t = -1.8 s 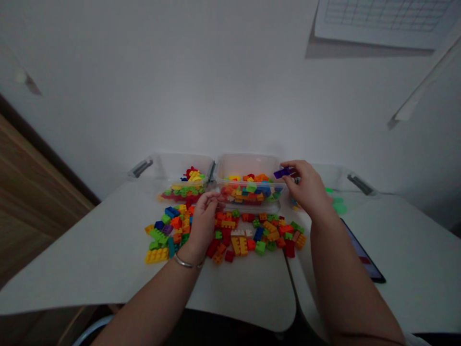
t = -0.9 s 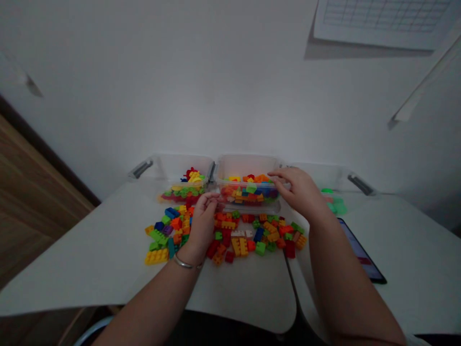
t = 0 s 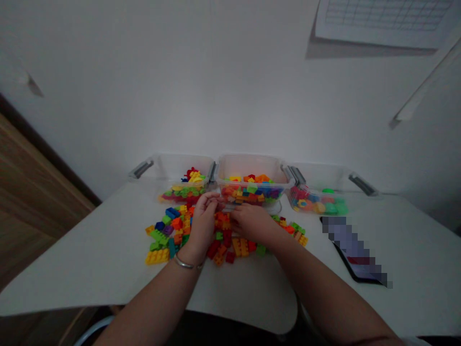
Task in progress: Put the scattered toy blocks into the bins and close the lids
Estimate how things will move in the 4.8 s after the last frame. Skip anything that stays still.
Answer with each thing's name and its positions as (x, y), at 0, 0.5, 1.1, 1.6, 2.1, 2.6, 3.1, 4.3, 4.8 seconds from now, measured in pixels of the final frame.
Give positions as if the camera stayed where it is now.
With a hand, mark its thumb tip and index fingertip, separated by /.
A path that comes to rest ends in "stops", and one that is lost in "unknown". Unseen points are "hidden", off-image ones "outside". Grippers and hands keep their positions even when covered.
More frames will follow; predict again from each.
flat yellow-orange block: hidden (230, 210) (276, 174) (285, 179) (280, 184) (277, 185) hidden hidden hidden
right hand: (233, 227)/(234, 224) (233, 217)/(229, 207) (279, 176)/(275, 167) (290, 177)/(280, 174) (280, 184)/(273, 179) (273, 188)/(265, 184) (264, 216)/(260, 212) (274, 177)/(270, 171) (273, 175)/(269, 171)

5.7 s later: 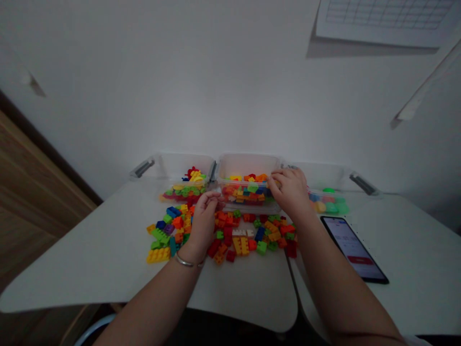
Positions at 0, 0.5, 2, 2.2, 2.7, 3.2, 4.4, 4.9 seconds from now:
orange block: hidden hidden hidden hidden (236, 220) (236, 220) hidden (280, 173)
right hand: (269, 178)/(267, 180) (268, 179)/(263, 176) (283, 174)/(278, 171) (280, 176)/(277, 174) (276, 177)/(273, 181) (244, 213)/(236, 213) (241, 215)/(237, 213) (278, 177)/(273, 170)

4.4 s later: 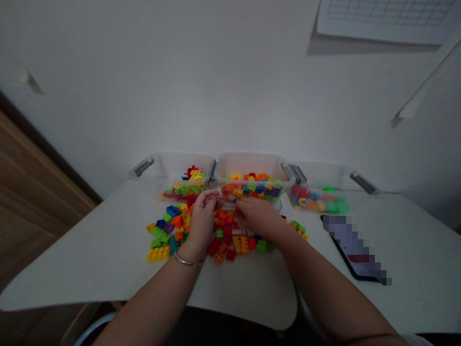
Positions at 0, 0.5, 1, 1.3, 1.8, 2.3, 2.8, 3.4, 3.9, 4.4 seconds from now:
orange block: hidden (279, 172) (269, 180) hidden hidden hidden hidden hidden hidden hidden
right hand: (240, 213)/(237, 212) (278, 176)/(273, 168) (271, 175)/(266, 170) (267, 179)/(264, 183) (245, 208)/(241, 206) (248, 212)/(245, 214) (249, 213)/(246, 216) (250, 211)/(249, 213) (252, 212)/(250, 215) (243, 216)/(241, 219)

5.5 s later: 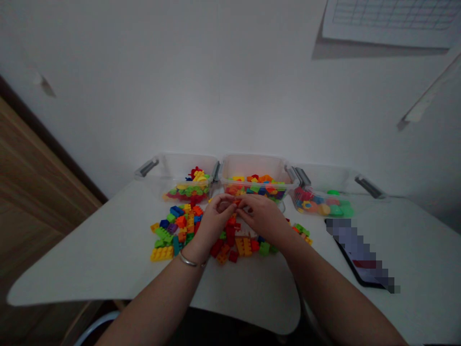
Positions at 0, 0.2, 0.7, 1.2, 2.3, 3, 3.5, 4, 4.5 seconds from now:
small orange block: (237, 203) (242, 204) (291, 177) hidden hidden hidden hidden hidden hidden
left hand: (237, 206)/(233, 200) (239, 207)/(234, 200) (223, 200)/(223, 197) (220, 199)/(219, 196) (220, 199)/(219, 196) (221, 199)/(220, 197) (241, 208)/(239, 203) (237, 205)/(233, 201) (233, 207)/(237, 204)
right hand: (239, 210)/(237, 209) (241, 209)/(237, 201) (293, 177)/(288, 175) (282, 184)/(282, 187) (269, 213)/(266, 217) (254, 217)/(253, 220) (245, 211)/(245, 210) (243, 205)/(239, 201) (267, 216)/(262, 217)

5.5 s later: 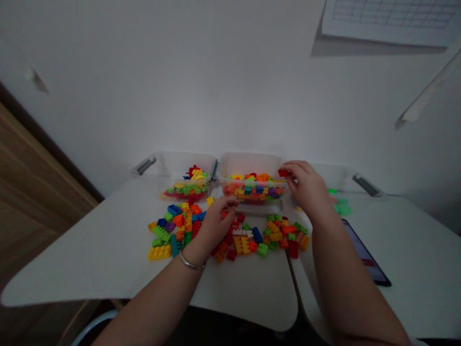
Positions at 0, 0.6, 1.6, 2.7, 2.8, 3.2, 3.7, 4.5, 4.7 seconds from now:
small red block: (241, 218) (241, 218) hidden (232, 197) (233, 197) (277, 172) hidden hidden hidden
left hand: (233, 209)/(239, 206) (230, 209)/(237, 204) (228, 202)/(229, 195) (233, 200)/(233, 199) (234, 201)/(234, 199) (234, 205)/(239, 203) (230, 202)/(229, 194) (222, 198)/(223, 192) (223, 198)/(224, 194)
right hand: (289, 177)/(278, 170) (272, 183)/(271, 180) (242, 217)/(243, 217) (237, 206)/(230, 203) (238, 205)/(232, 202) (281, 178)/(270, 172) (265, 185)/(265, 186) (246, 252)/(240, 238) (245, 238)/(240, 233)

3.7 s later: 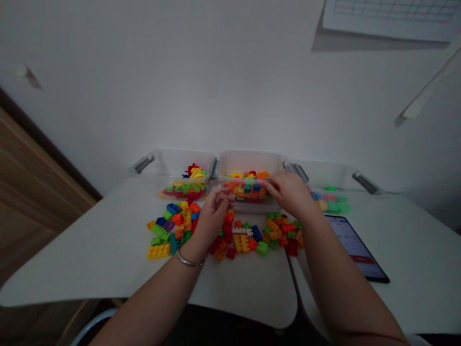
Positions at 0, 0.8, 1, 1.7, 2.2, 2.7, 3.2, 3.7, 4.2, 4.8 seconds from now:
long yellow-orange block: (244, 243) (243, 241) (242, 238) (260, 179) (266, 182) stops
white block: (239, 231) (239, 231) (239, 231) (239, 231) (239, 231) (239, 231) (239, 231) (239, 225) (238, 219) (273, 168)
left hand: (229, 200)/(228, 192) (221, 196)/(222, 190) (222, 196)/(223, 192) (235, 203)/(237, 200) (230, 201)/(233, 200) (227, 200)/(231, 199) (224, 199)/(223, 193) (224, 198)/(226, 196) stops
right hand: (265, 183)/(265, 184) (245, 250)/(239, 236) (245, 236)/(240, 231) (266, 186)/(252, 172) (276, 186)/(263, 179) (267, 185)/(264, 175) (242, 218)/(239, 219) (244, 220)/(243, 224) (243, 220)/(240, 219) (283, 173)/(280, 171)

